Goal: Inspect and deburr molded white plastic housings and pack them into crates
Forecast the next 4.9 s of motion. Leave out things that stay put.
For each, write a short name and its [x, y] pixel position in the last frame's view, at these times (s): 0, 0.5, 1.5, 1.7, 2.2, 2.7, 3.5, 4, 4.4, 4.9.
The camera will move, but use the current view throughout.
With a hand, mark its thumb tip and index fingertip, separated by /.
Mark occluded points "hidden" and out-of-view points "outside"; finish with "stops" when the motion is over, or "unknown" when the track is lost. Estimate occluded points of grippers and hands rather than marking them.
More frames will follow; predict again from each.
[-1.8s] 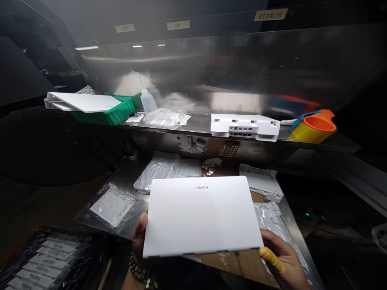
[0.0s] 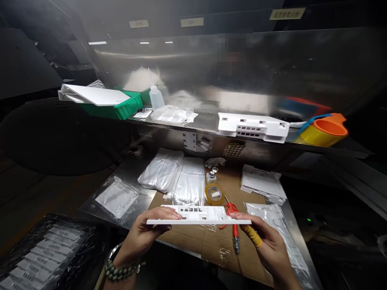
white plastic housing: [198, 216] [159, 215] [160, 199] [161, 197] [166, 194] [163, 188] [177, 191] [179, 195] stops
small white wiping pad: [215, 194] [215, 188] [215, 177] [215, 178] [213, 174] [210, 173] [187, 197] [197, 183] stops
left hand: [171, 225]/[175, 222] [150, 217]/[151, 214] [148, 199]/[148, 199] [149, 196]/[150, 197] [160, 203]/[163, 197] [160, 206]/[159, 194] [170, 216]/[179, 202] [170, 219]/[177, 206] [172, 216]/[179, 203] [171, 213]/[179, 201]

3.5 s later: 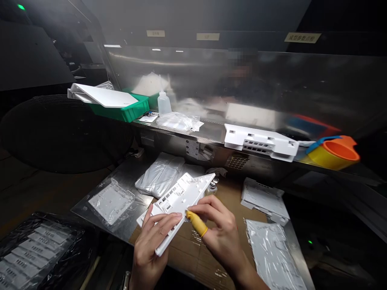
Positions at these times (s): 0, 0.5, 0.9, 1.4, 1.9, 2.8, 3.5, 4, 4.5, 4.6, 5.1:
white plastic housing: [178, 205] [180, 210] [181, 209] [181, 207] [184, 213] [177, 204] [178, 206] [185, 209] [194, 198] [192, 203] [185, 202]
small white wiping pad: [188, 213] [201, 200] [203, 196] [202, 196] [262, 183] [187, 209] [187, 208] [228, 189] [215, 214] [204, 226] [176, 258]
left hand: [168, 233]/[179, 219] [168, 236]/[177, 224] [170, 232]/[179, 220] [169, 230]/[179, 217] [166, 224]/[170, 213] [167, 228]/[180, 214] [167, 227]/[179, 213] [167, 228]/[173, 217] [141, 214]/[148, 189] [137, 202]/[166, 190] [160, 201]/[161, 186]
right hand: [196, 209]/[191, 207] [200, 205]/[194, 205] [202, 201]/[197, 201] [201, 200]/[196, 201] [258, 183]/[262, 177] [190, 215]/[185, 214] [189, 213]/[185, 213] [225, 193]/[225, 189] [214, 216]/[212, 209] [208, 229]/[206, 220] [195, 254]/[185, 248]

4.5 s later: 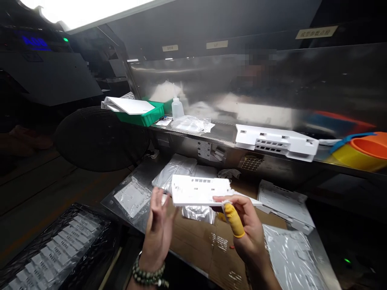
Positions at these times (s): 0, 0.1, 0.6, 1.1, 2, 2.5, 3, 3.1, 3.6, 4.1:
white plastic housing: [206, 192] [204, 197] [198, 197] [184, 201] [179, 204] [169, 212] [175, 238] [171, 246] [173, 238] [178, 241]
small white wiping pad: [226, 205] [216, 216] [194, 237] [174, 245] [197, 223] [217, 221] [183, 213] [172, 215] [188, 207] [212, 203]
left hand: [161, 203]/[165, 183] [156, 194]/[181, 186] [175, 194]/[176, 182] [171, 194]/[157, 179] [161, 202]/[152, 185] [138, 213]/[138, 200] [168, 233]/[161, 204] [173, 235]/[166, 208] [177, 232]/[172, 208] [164, 237]/[157, 208]
right hand: [225, 209]/[223, 202] [220, 221]/[218, 213] [208, 241]/[199, 234] [183, 247]/[174, 243] [207, 229]/[201, 225] [225, 227]/[217, 224] [195, 219]/[188, 214] [185, 217]/[178, 213] [193, 214]/[188, 210] [218, 209]/[214, 203]

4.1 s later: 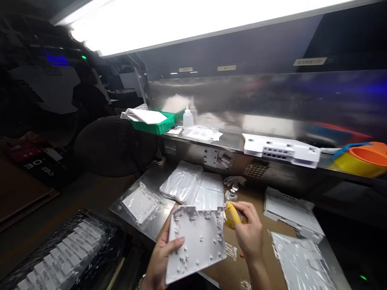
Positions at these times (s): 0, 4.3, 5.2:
white plastic housing: [196, 242] [202, 253] outside
small white wiping pad: [227, 206] [234, 213] [234, 213]
left hand: [184, 237]/[174, 211] [184, 234]/[186, 217] [209, 227]/[209, 219]
right hand: [233, 211]/[229, 206] [251, 250]/[242, 243] outside

